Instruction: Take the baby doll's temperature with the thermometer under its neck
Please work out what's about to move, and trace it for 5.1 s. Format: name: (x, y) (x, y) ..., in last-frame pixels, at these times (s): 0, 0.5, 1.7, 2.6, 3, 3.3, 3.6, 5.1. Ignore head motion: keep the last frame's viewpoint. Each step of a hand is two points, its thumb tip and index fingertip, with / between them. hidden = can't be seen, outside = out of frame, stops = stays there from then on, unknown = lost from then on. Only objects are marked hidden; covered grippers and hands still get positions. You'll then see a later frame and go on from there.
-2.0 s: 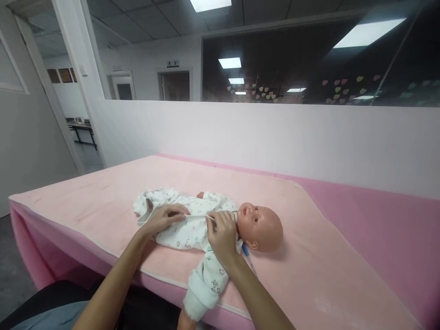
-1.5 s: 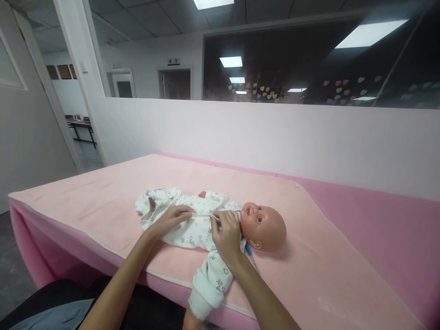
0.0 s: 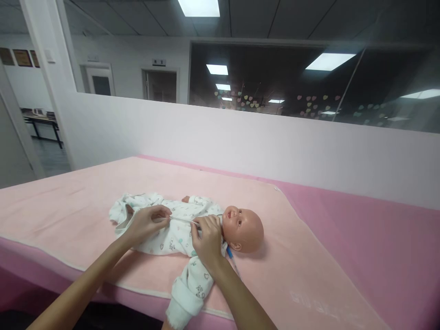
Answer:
white patterned baby onesie: (176, 232) (177, 232) (185, 235) stops
left hand: (170, 217)/(171, 214) (170, 219)/(178, 214) (211, 218)/(213, 211) (201, 193)/(203, 195) (209, 198)/(208, 200) (210, 202)/(204, 205) stops
right hand: (195, 221)/(193, 225) (195, 222)/(193, 224) (249, 280)/(245, 283) (210, 206)/(208, 207) (220, 221)/(218, 225) (239, 205)/(236, 204) (255, 206)/(245, 210) (266, 204)/(263, 198)

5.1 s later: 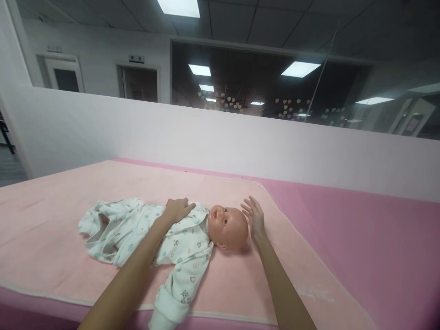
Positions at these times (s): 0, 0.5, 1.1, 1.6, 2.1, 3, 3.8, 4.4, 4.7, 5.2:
glass thermometer with blue end: hidden hidden hidden hidden hidden (193, 195) (199, 212) (219, 258) hidden hidden
left hand: (195, 204)/(188, 209) (195, 203)/(187, 209) (188, 195)/(191, 186) (199, 219)/(199, 218) (190, 199)/(185, 205) unknown
right hand: (249, 200)/(246, 195) (237, 204)/(230, 206) (236, 204)/(228, 209) (216, 205)/(215, 212) (195, 209)/(196, 212) (214, 186)/(211, 196) (219, 216)/(215, 228) (224, 270)/(221, 286) (205, 237)/(207, 249) (192, 222)/(185, 213)

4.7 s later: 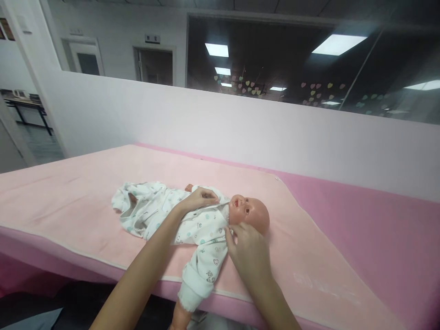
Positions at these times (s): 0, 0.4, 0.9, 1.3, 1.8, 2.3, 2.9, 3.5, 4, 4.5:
left hand: (220, 202)/(219, 203) (216, 192)/(216, 193) (216, 200)/(217, 204) (216, 203)/(219, 202) (214, 207)/(217, 203) (214, 206)/(217, 207) (214, 206)/(217, 203) (214, 203)/(218, 199) (216, 201)/(219, 197) (194, 207)/(199, 206)
right hand: (229, 226)/(229, 236) (214, 209)/(208, 201) (216, 206)/(212, 201) (216, 207)/(213, 203) (218, 207)/(213, 203) (218, 207)/(213, 199) (221, 206)/(216, 196) (220, 208)/(213, 204) (218, 207)/(211, 200) (201, 208)/(198, 208)

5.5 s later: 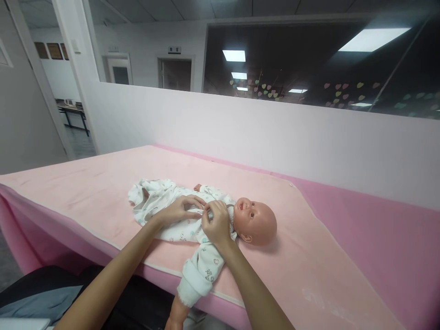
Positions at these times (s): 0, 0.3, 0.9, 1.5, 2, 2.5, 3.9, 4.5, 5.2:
white patterned baby onesie: (192, 225) (191, 225) (191, 225) (191, 226) (192, 224) (191, 224) (183, 226) stops
left hand: (201, 217)/(204, 212) (201, 216)/(204, 212) (200, 215)/(203, 211) (201, 216)/(200, 211) (199, 213)/(200, 210) (200, 209)/(201, 207) (183, 216)/(190, 207) (181, 216)/(187, 210) (183, 214)/(184, 214)
right hand: (207, 211)/(205, 213) (207, 211)/(204, 210) (202, 211)/(201, 210) (204, 211)/(202, 213) (204, 209)/(202, 211) (202, 213)/(200, 208) (190, 211)/(187, 212) stops

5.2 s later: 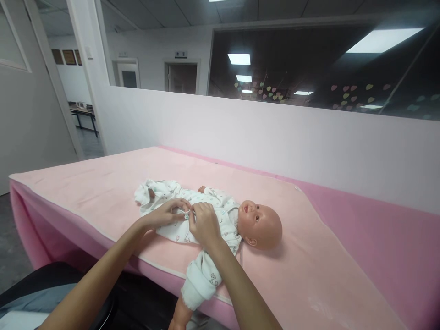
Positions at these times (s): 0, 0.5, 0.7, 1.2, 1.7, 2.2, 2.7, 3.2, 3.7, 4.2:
glass thermometer with blue end: hidden hidden hidden hidden (241, 255) (254, 260) (254, 249) (248, 196) (241, 192) (270, 187)
white patterned baby onesie: (187, 227) (188, 225) (188, 225) (192, 222) (201, 223) stops
left hand: (187, 216)/(189, 215) (187, 206)/(189, 208) (187, 207)/(189, 208) (185, 209)/(185, 209) (215, 197)/(218, 196) (224, 200)/(225, 200) stops
right hand: (192, 212)/(190, 212) (198, 210)/(191, 209) (198, 210)/(191, 209) (202, 205)/(201, 207) (244, 253)/(242, 249) (278, 275)/(273, 283) (276, 243)/(276, 255) (280, 173)/(293, 191) (262, 175)/(280, 190) (278, 182)/(299, 201)

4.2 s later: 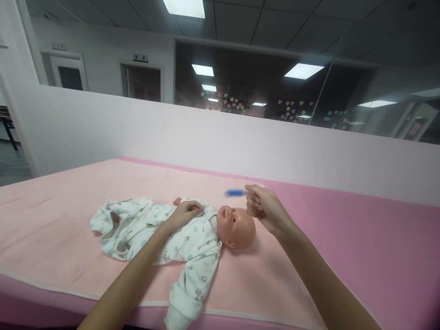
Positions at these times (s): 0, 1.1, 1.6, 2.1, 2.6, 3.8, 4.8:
glass thermometer with blue end: (241, 192) hidden (227, 252) stops
left hand: (202, 209)/(204, 211) (201, 220)/(203, 217) (202, 216)/(206, 210) stops
right hand: (247, 187)/(264, 201) (204, 217)/(199, 221) (201, 225)/(193, 208) (202, 221)/(194, 208) (204, 222)/(194, 210) (205, 225)/(195, 212) (205, 219)/(196, 211)

